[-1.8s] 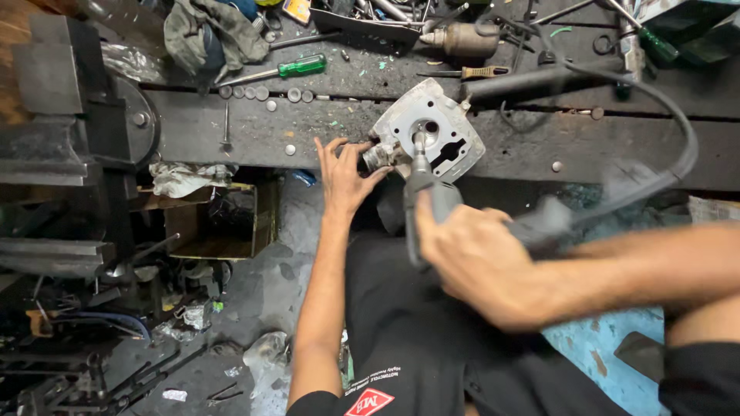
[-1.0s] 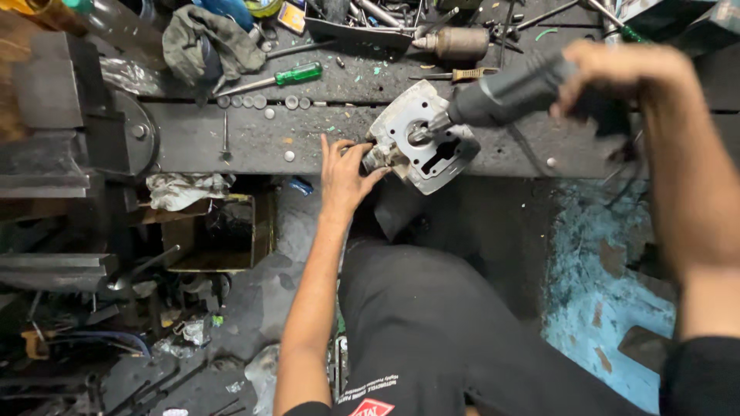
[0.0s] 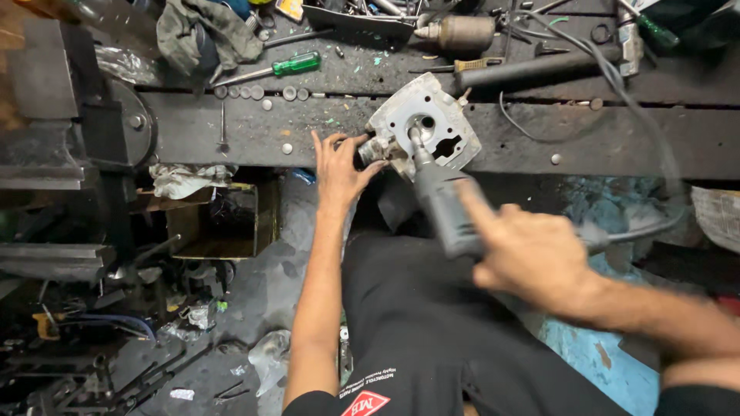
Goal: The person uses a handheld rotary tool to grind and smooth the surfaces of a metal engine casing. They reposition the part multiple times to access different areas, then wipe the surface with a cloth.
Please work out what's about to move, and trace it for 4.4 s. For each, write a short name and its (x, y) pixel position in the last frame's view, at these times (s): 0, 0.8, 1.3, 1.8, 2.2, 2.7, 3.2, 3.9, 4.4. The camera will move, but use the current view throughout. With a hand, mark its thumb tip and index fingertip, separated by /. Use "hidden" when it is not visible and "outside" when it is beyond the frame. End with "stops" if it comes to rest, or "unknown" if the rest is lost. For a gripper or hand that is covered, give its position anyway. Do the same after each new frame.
gray corded electric drill: (451, 208) (516, 196) (519, 134) (467, 224) (505, 224) (477, 169) (431, 73) (515, 214) (515, 226)
silver metal engine cylinder head: (424, 131) (423, 141) (420, 139) (429, 137) (378, 130) (395, 132) (398, 133) (391, 128) (362, 111)
left hand: (383, 165)/(364, 136) (379, 117)/(382, 105) (380, 115)/(385, 105) (382, 117)/(387, 105) (346, 160)/(338, 145) (391, 191)/(343, 132) (379, 193)/(345, 125) (350, 173)/(365, 91) (399, 156)/(328, 129)
right hand: (498, 263)/(476, 190) (531, 249)/(528, 215) (554, 167)/(529, 126) (472, 272)/(495, 215) (504, 276)/(529, 227) (522, 218)/(504, 147) (480, 81)/(465, 41) (515, 266)/(519, 239) (518, 278)/(524, 248)

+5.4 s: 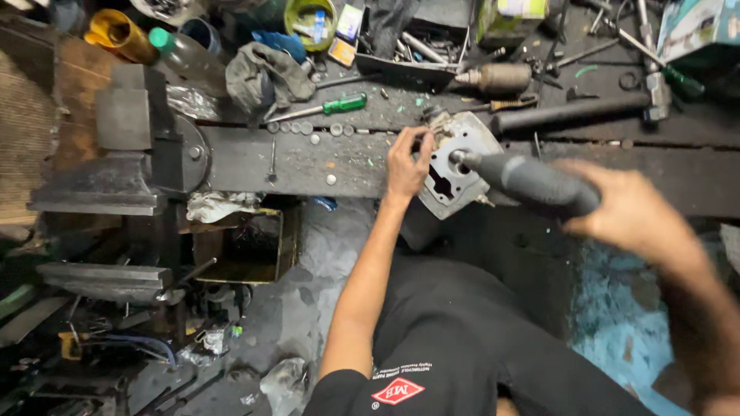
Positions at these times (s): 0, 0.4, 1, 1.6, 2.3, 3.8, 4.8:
gray corded electric drill: (532, 185) (485, 78) (519, 214) (532, 219) (450, 86) (477, 245) hidden
silver metal engine cylinder head: (458, 164) (458, 169) (452, 163) (442, 163) stops
left hand: (428, 138)/(427, 135) (421, 136)/(423, 136) (404, 146)/(405, 140) (416, 193)/(394, 151) (424, 212)/(394, 127) (419, 213)/(408, 136) (414, 215)/(396, 144)
right hand: (564, 228)/(557, 163) (547, 102)/(529, 79) (543, 261)/(546, 200) (548, 265)/(544, 237) (498, 61)/(488, 37) (474, 288)/(506, 233) unknown

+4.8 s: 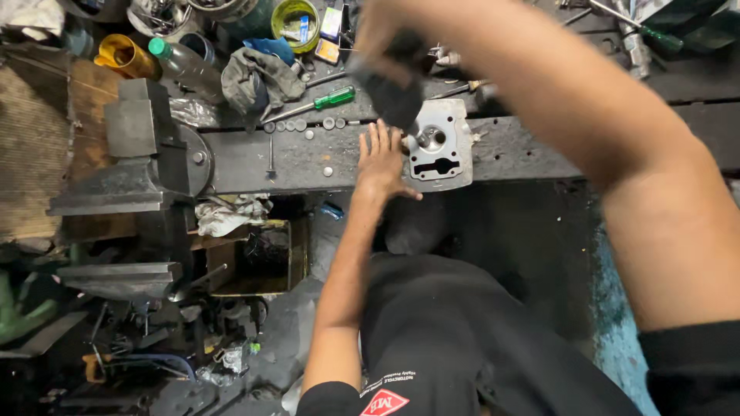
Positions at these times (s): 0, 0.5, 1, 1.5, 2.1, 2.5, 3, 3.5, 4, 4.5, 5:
gray corded electric drill: hidden (465, 204) (580, 205) (546, 207) (492, 172) (468, 87) (393, 72) (430, 82) (497, 150) (521, 183) (509, 138)
silver metal engine cylinder head: (437, 146) (441, 138) (445, 139) (403, 136) (421, 129) (428, 124) (434, 127) (431, 125) (427, 125) (413, 117) (415, 114)
left hand: (415, 200)/(392, 132) (419, 193)/(395, 120) (450, 95)/(436, 91) (381, 159)/(372, 153) (373, 123)/(360, 112) (390, 107)/(383, 103) (393, 107)/(385, 106) (393, 108)/(387, 105) (385, 110)/(375, 106) (392, 150)/(372, 140) (423, 176)/(367, 124)

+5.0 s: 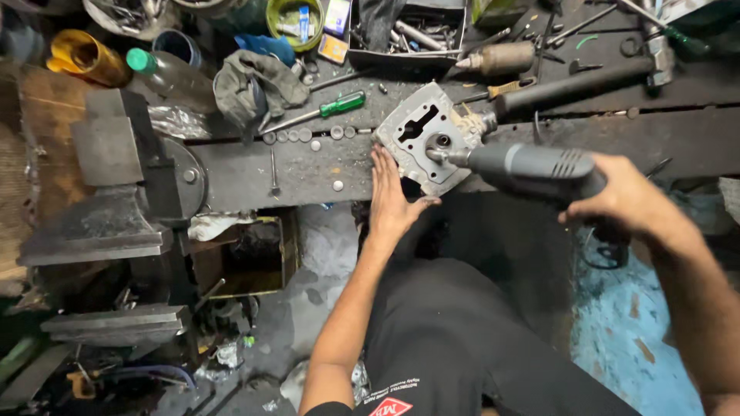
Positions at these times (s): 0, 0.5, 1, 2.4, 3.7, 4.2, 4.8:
gray corded electric drill: (534, 171) (516, 206) (535, 224) (517, 232) (514, 164) (463, 113) (499, 238)
silver metal engine cylinder head: (431, 140) (429, 137) (433, 141) (449, 156) (436, 162) (440, 165) (439, 159)
left hand: (440, 204)/(380, 151) (441, 202)/(379, 151) (442, 201)/(387, 159) (430, 121)/(437, 105) (397, 156)/(406, 143) (395, 151)/(396, 133) (394, 154)/(396, 135)
right hand: (568, 217)/(558, 166) (531, 262)/(539, 194) (532, 276)/(542, 238) (533, 278)/(543, 213) (563, 204)/(532, 134) (521, 131)/(489, 91) (532, 291)/(528, 218)

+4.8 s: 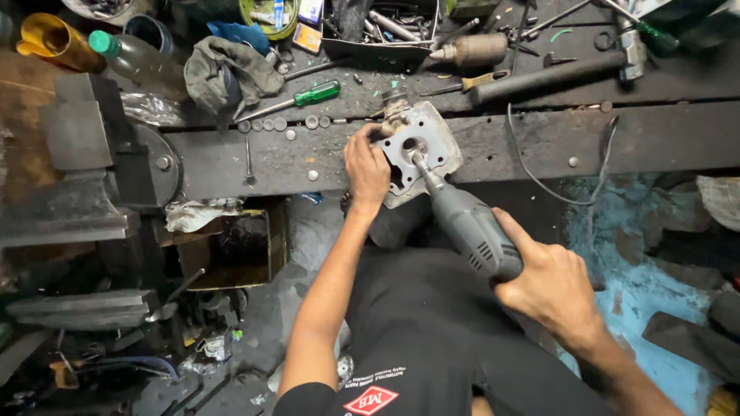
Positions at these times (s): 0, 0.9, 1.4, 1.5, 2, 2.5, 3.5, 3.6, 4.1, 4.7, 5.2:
gray corded electric drill: (472, 229) (490, 211) (469, 125) (466, 166) (473, 237) (530, 237) (404, 171) (400, 189) (447, 235) (535, 238) (488, 206)
silver metal engine cylinder head: (417, 151) (417, 152) (415, 153) (413, 154) (413, 156) (403, 151) (410, 137) (411, 132) (407, 143) (404, 142) (400, 140)
left hand: (373, 147)/(375, 127) (371, 135)/(377, 124) (375, 135)/(379, 128) (375, 135)/(379, 129) (374, 144)/(388, 135) (352, 152)/(354, 142) (378, 155)/(375, 125) (378, 154)/(375, 123) (375, 155)/(372, 123) (405, 96)/(398, 90) (358, 146)/(351, 146)
right hand: (502, 281)/(500, 209) (527, 260)/(519, 189) (521, 150)/(491, 104) (520, 185)/(490, 140) (497, 293)/(500, 224) (527, 292)/(544, 249) (448, 185)/(442, 158) (440, 203)/(427, 160) (479, 286)/(465, 222) (525, 290)/(562, 240) (495, 260)/(510, 214)

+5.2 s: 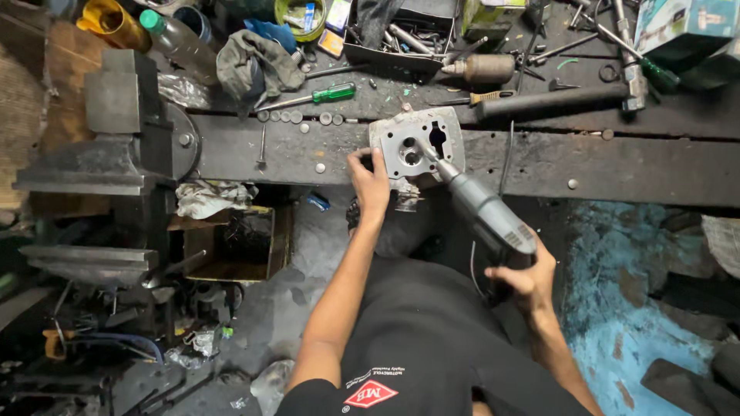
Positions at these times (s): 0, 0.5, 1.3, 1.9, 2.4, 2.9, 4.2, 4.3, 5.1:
gray corded electric drill: (491, 220) (515, 184) (543, 202) (532, 181) (489, 210) (457, 229) (459, 234) (463, 229) (409, 104)
silver metal engine cylinder head: (416, 149) (427, 147) (419, 151) (429, 139) (429, 144) (430, 150) (431, 152) (429, 153) (429, 159)
left hand: (377, 151)/(370, 151) (386, 129)/(394, 118) (327, 157)/(339, 146) (380, 132)/(380, 112) (380, 136)/(382, 118) (383, 133)/(375, 122) (401, 119)/(396, 106) (401, 119)/(396, 106) (390, 113)/(390, 100)
right hand: (493, 271)/(512, 230) (541, 229)/(532, 197) (566, 253)/(565, 217) (571, 218)/(557, 199) (495, 258)/(508, 209) (465, 275)/(482, 221) (458, 273)/(480, 225) (465, 272)/(485, 221) (458, 108)/(456, 89)

